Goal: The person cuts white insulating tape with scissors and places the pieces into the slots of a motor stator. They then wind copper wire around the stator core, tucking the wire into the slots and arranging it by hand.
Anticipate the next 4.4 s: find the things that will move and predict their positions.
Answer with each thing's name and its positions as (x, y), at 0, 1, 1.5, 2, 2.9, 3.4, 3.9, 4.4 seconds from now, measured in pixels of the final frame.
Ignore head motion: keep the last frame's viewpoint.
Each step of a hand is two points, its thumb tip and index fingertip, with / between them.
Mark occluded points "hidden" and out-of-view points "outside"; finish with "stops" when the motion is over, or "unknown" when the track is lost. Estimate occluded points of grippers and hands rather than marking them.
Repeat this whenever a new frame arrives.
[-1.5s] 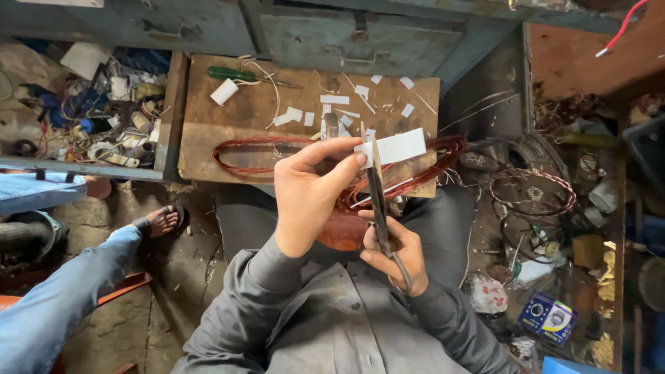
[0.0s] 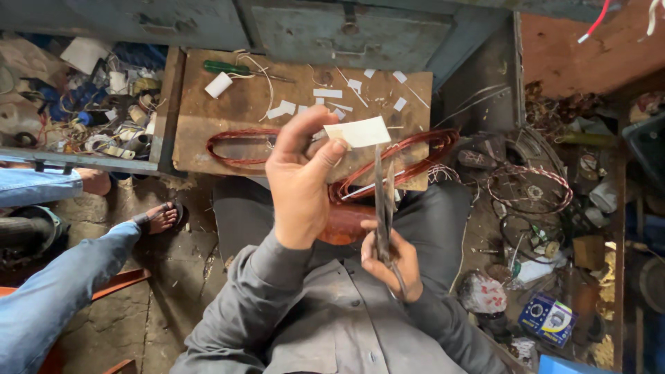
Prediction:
large metal scissors: (382, 226) (382, 221) (382, 221) (379, 224) (397, 243) (369, 219) stops
white insulating strip: (359, 133) (389, 169) (388, 169) (384, 178) (269, 98) (354, 154) (368, 163) (363, 165)
left hand: (337, 149)/(323, 123) (368, 179)/(367, 169) (368, 178)/(364, 173) (367, 172)/(357, 170) (267, 102)/(255, 80) (340, 159)/(336, 146) (354, 167)/(353, 156) (353, 170)/(350, 168)
right hand: (362, 264)/(364, 224) (364, 252)/(368, 216) (366, 253)/(368, 217) (363, 256)/(366, 235) (379, 264)/(385, 237) (351, 252)/(352, 217) (359, 250)/(359, 219) (357, 252)/(359, 230)

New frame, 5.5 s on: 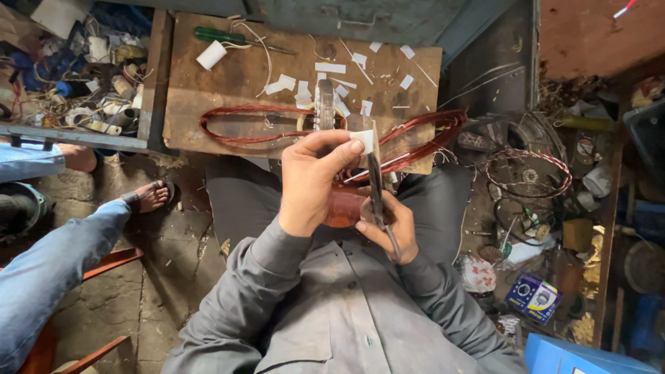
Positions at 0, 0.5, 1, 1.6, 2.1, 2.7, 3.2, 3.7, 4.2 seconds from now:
large metal scissors: (376, 195) (378, 198) (381, 197) (377, 198) (382, 217) (415, 129) (394, 80) (386, 70) (390, 70)
white insulating strip: (362, 141) (366, 148) (369, 148) (363, 152) (289, 77) (275, 81) (279, 151) (314, 162) (349, 182)
left hand: (355, 147)/(352, 136) (361, 152)/(361, 144) (364, 151)/(363, 144) (361, 154)/(356, 151) (289, 88)/(283, 86) (278, 79)/(277, 72) (278, 148)/(277, 135) (310, 171)/(305, 153) (338, 182)/(342, 173)
right hand: (358, 226)/(362, 193) (359, 228)/(363, 197) (363, 235)/(363, 196) (359, 230)/(362, 200) (371, 255)/(372, 223) (415, 163)/(430, 125) (423, 104)/(399, 65) (406, 88)/(402, 49) (356, 184)/(357, 172)

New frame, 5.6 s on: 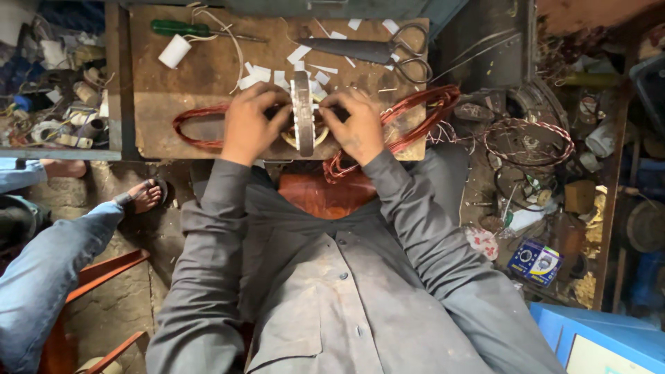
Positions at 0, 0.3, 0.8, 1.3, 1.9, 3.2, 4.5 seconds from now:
small white insulating piece: hidden hidden hidden hidden (247, 78) (337, 158) hidden
left hand: (288, 110)/(285, 102) (290, 111)/(286, 104) (249, 78)/(247, 65) (264, 86)/(258, 74) (243, 79)/(234, 83) (298, 174)/(295, 167) (288, 139)/(291, 133)
right hand: (320, 114)/(323, 103) (321, 111)/(322, 104) (359, 133)/(361, 126) (385, 180)/(387, 172) (362, 190)/(360, 184) (344, 162)/(344, 151) (318, 134)/(319, 126)

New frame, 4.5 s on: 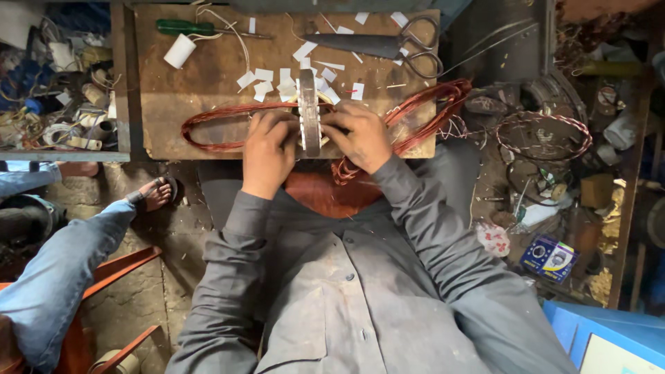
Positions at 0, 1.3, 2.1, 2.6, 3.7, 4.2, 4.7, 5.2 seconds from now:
ring-shaped motor stator: (309, 112) (319, 102) (325, 104) (323, 99) (324, 101) (332, 100) stops
copper wire coil: (234, 127) (236, 114) (296, 134) (289, 125) (291, 138) (282, 140) stops
left hand: (294, 132)/(297, 126) (252, 131)/(257, 122) (301, 94)/(301, 83) (288, 105)/(295, 96) (304, 101)/(298, 94) (310, 103)/(305, 89) stops
right hand: (325, 127)/(326, 118) (330, 128)/(302, 114) (308, 111)/(307, 101) (346, 98)/(348, 80) (349, 108)/(341, 89) (350, 103)/(343, 72) (335, 94)/(329, 74) (353, 100)/(344, 88)

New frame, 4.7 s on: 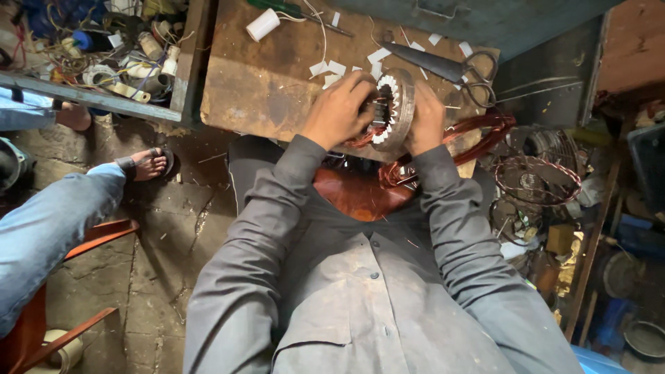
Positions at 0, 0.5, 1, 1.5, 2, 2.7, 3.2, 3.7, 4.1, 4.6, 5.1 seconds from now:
ring-shaped motor stator: (394, 109) (391, 110) (390, 112) (383, 109) (379, 109) (372, 110) (373, 112) stops
copper wire coil: (363, 135) (360, 136) (358, 140) (353, 136) (353, 136) (352, 137) (381, 129) (382, 131) (384, 133) (344, 104) (390, 109)
left hand: (370, 107)/(370, 90) (369, 105)/(368, 92) (368, 108)/(362, 99) (361, 98)/(389, 62) (374, 101)/(384, 62) (366, 106)/(381, 68) (362, 98)/(379, 69) (365, 106)/(382, 72) (364, 108)/(381, 72) (357, 131)/(359, 112) (362, 132)/(360, 112)
right hand: (394, 104)/(396, 84) (407, 113)/(403, 100) (410, 120)/(406, 95) (398, 122)/(405, 92) (396, 104)/(399, 98) (391, 103)/(393, 95) (396, 106)/(398, 100) (391, 106)/(398, 104) (394, 105)/(399, 101) (386, 142)/(382, 123) (384, 137)/(383, 126)

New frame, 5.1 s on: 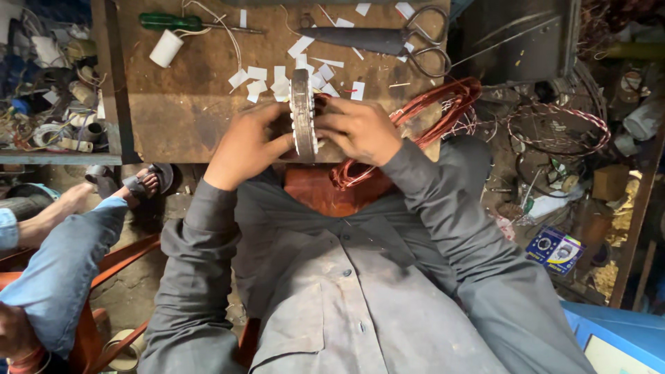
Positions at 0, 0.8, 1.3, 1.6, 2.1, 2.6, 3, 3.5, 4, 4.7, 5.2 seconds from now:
copper wire coil: (320, 103) (269, 116) (262, 108) (260, 106) (263, 108) (260, 108) (258, 106) (254, 108) (258, 109) (258, 107) (254, 106)
left hand: (294, 138)/(290, 114) (269, 138)/(282, 126) (284, 130)/(290, 117) (279, 137)/(278, 127) (285, 152)/(280, 140) (287, 134)/(295, 121) (284, 132)/(293, 119) (288, 135)/(291, 119) (287, 138)/(285, 126) (283, 143)/(285, 133) (266, 145)/(274, 141)
right hand: (322, 135)/(319, 123) (338, 123)/(318, 117) (320, 128)/(317, 119) (322, 135)/(319, 118) (329, 134)/(320, 121) (339, 125)/(320, 120) (318, 131)/(320, 125) (319, 138)/(323, 128) (321, 134)/(323, 125) (319, 130)/(324, 123) (326, 137)/(321, 122)

